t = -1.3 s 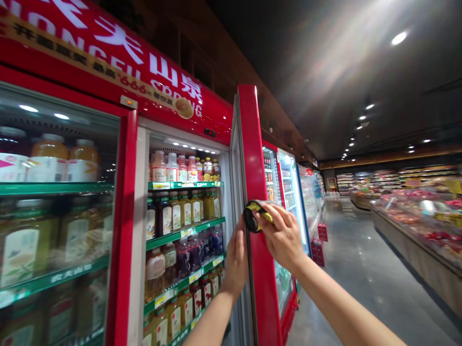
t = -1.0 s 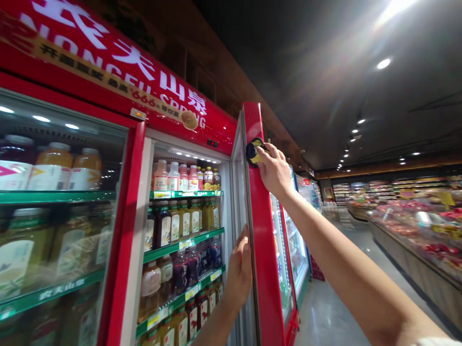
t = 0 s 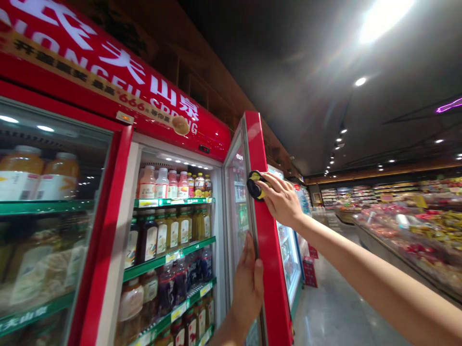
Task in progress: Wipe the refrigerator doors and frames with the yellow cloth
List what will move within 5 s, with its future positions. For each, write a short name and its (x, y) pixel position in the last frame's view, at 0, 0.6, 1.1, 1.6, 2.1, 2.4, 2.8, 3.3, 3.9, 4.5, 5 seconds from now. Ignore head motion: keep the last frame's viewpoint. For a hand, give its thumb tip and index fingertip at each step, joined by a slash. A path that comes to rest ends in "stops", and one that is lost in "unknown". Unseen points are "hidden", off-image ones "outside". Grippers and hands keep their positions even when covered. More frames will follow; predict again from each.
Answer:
yellow and black cloth: (257, 185) (253, 133) (256, 171) (254, 143) (280, 253) (277, 212) (294, 312) outside outside outside outside
red-framed glass refrigerator door: (251, 255) (254, 250) (255, 255) (252, 245) (259, 277) (261, 276) (263, 261) (272, 260) (276, 256) (283, 258) (278, 258)
left hand: (259, 260)/(251, 235) (269, 261)/(256, 234) (269, 260)/(256, 233) (270, 261)/(256, 235) (275, 264)/(271, 238) (268, 283)/(271, 257) (270, 281)/(275, 263) (283, 296)/(283, 278) (294, 304)/(290, 282) (302, 309)/(291, 282) (294, 316)/(291, 292)
right hand: (266, 195)/(254, 183) (261, 143)/(251, 129) (267, 181)/(254, 167) (263, 154)/(251, 140) (291, 264)/(276, 248) (283, 221)/(273, 207) (305, 323)/(287, 306) outside/(304, 345) outside outside outside

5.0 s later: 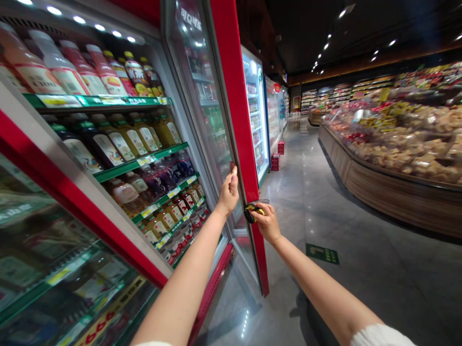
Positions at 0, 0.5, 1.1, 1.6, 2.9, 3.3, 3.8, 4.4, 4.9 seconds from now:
yellow and black cloth: (253, 211) (247, 153) (262, 85) (251, 84) (228, 68) (220, 35) (225, 29) (218, 58) (204, 54)
red-framed glass refrigerator door: (228, 142) (210, 164) (226, 154) (228, 142) (212, 120) (215, 114) (215, 115) (217, 121) (215, 119)
left hand: (235, 174)/(238, 165) (232, 176)/(241, 166) (263, 164)/(262, 150) (257, 148)/(261, 134) (224, 105)/(219, 90) (213, 64)/(209, 45) (212, 61)/(207, 43) (204, 76)/(198, 60) (201, 83)/(195, 67)
right hand: (259, 212)/(247, 209) (250, 162)/(243, 147) (262, 92)/(261, 71) (244, 93)/(240, 91) (231, 71)/(225, 61) (222, 42)/(217, 22) (228, 33)/(222, 20) (219, 63)/(214, 50) (204, 63)/(199, 52)

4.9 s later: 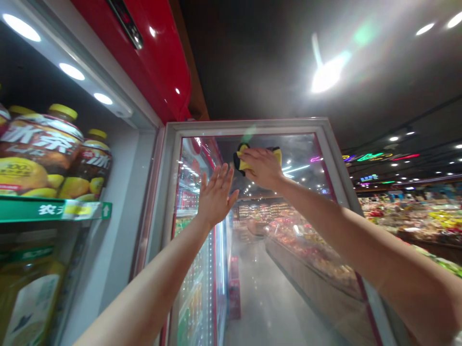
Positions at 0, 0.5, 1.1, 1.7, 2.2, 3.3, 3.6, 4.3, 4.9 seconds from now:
yellow and black cloth: (254, 159) (242, 150) (235, 160) (221, 153) (200, 157) (225, 163) (191, 161) (220, 146) (257, 146)
red-framed glass refrigerator door: (260, 265) (262, 266) (263, 271) (259, 267) (258, 266) (264, 275) (261, 272) (264, 269) (262, 275)
left hand: (237, 191)/(233, 169) (235, 192)/(233, 171) (218, 210)/(211, 185) (218, 234)/(214, 209) (218, 235)/(214, 209) (219, 234)/(214, 209) (218, 233)/(214, 210) (219, 234)/(214, 209) (219, 229)/(216, 206)
right hand: (249, 168)/(244, 156) (235, 160)/(228, 149) (228, 166)/(222, 155) (205, 159)/(204, 150) (188, 166)/(181, 159) (211, 172)/(204, 161) (183, 167)/(175, 163) (209, 144)/(206, 138) (242, 145)/(239, 136)

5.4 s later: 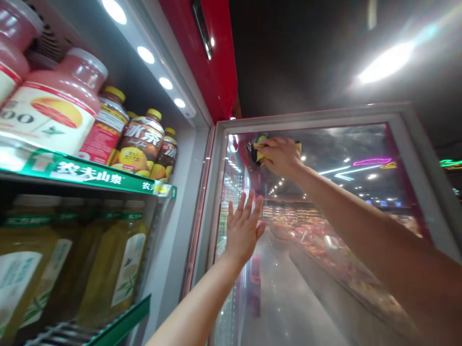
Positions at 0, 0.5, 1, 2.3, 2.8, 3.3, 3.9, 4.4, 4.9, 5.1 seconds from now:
yellow and black cloth: (273, 150) (255, 153) (269, 142) (328, 156) (344, 158) (333, 152) (372, 161) (384, 167) (370, 184) (392, 182)
red-framed glass refrigerator door: (315, 261) (315, 256) (322, 261) hidden (315, 264) (319, 261) (315, 254) (318, 251) (318, 251) (318, 255)
right hand: (259, 155)/(251, 148) (243, 161)/(235, 152) (255, 154)/(247, 144) (322, 160)/(310, 148) (343, 164)/(330, 150) (326, 163)/(316, 150) (372, 167)/(351, 156) (383, 185)/(369, 166) (372, 196)/(357, 178) (387, 199)/(372, 179)

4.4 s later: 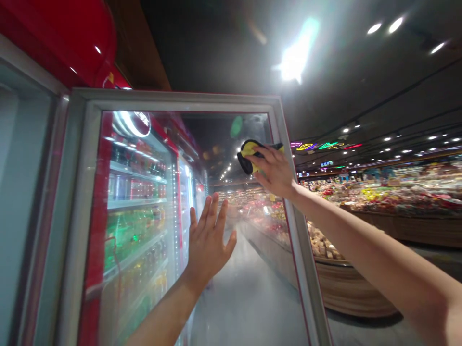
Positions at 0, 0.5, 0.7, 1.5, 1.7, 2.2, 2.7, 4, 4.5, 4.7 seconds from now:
yellow and black cloth: (256, 158) (246, 173) (260, 171) (219, 196) (236, 195) (221, 206) (198, 223) (128, 209) (106, 233) (105, 281)
red-framed glass refrigerator door: (192, 248) (190, 249) (191, 253) (204, 275) (206, 276) (200, 277) (193, 279) (208, 279) (212, 277) (213, 279)
left hand: (234, 229)/(228, 199) (239, 229)/(232, 200) (235, 234)/(228, 205) (195, 267)/(186, 236) (188, 284)/(183, 249) (167, 295)/(164, 253) (150, 300)/(151, 255) outside/(157, 293) outside/(156, 299) outside/(157, 301)
right hand: (256, 173)/(247, 158) (247, 184)/(237, 169) (257, 185)/(248, 169) (223, 206)/(209, 194) (236, 204)/(224, 192) (221, 214)/(209, 201) (199, 227)/(183, 222) (117, 226)/(96, 215) (88, 252)/(66, 244) (79, 300)/(54, 301)

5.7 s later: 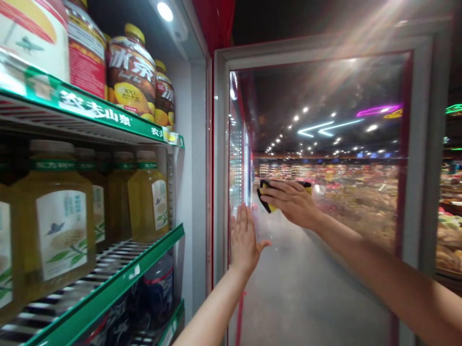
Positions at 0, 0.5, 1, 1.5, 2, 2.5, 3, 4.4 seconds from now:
yellow and black cloth: (278, 195) (268, 195) (335, 184) (378, 203) (385, 209) (377, 198) (367, 208) (279, 227)
red-framed glass refrigerator door: (315, 213) (313, 210) (306, 212) (300, 202) (297, 190) (296, 192) (298, 197) (300, 197)
left hand: (268, 236)/(248, 207) (267, 235)/(246, 208) (273, 228)/(265, 194) (302, 222)/(305, 186) (303, 214)/(307, 183) (300, 210)/(308, 186) (296, 213)/(304, 187) (247, 247)/(250, 219)
right hand: (272, 200)/(257, 196) (265, 197)/(251, 193) (327, 194)/(315, 180) (372, 213)/(358, 196) (380, 217)/(375, 195) (375, 202)/(384, 182) (367, 215)/(359, 195) (277, 229)/(262, 222)

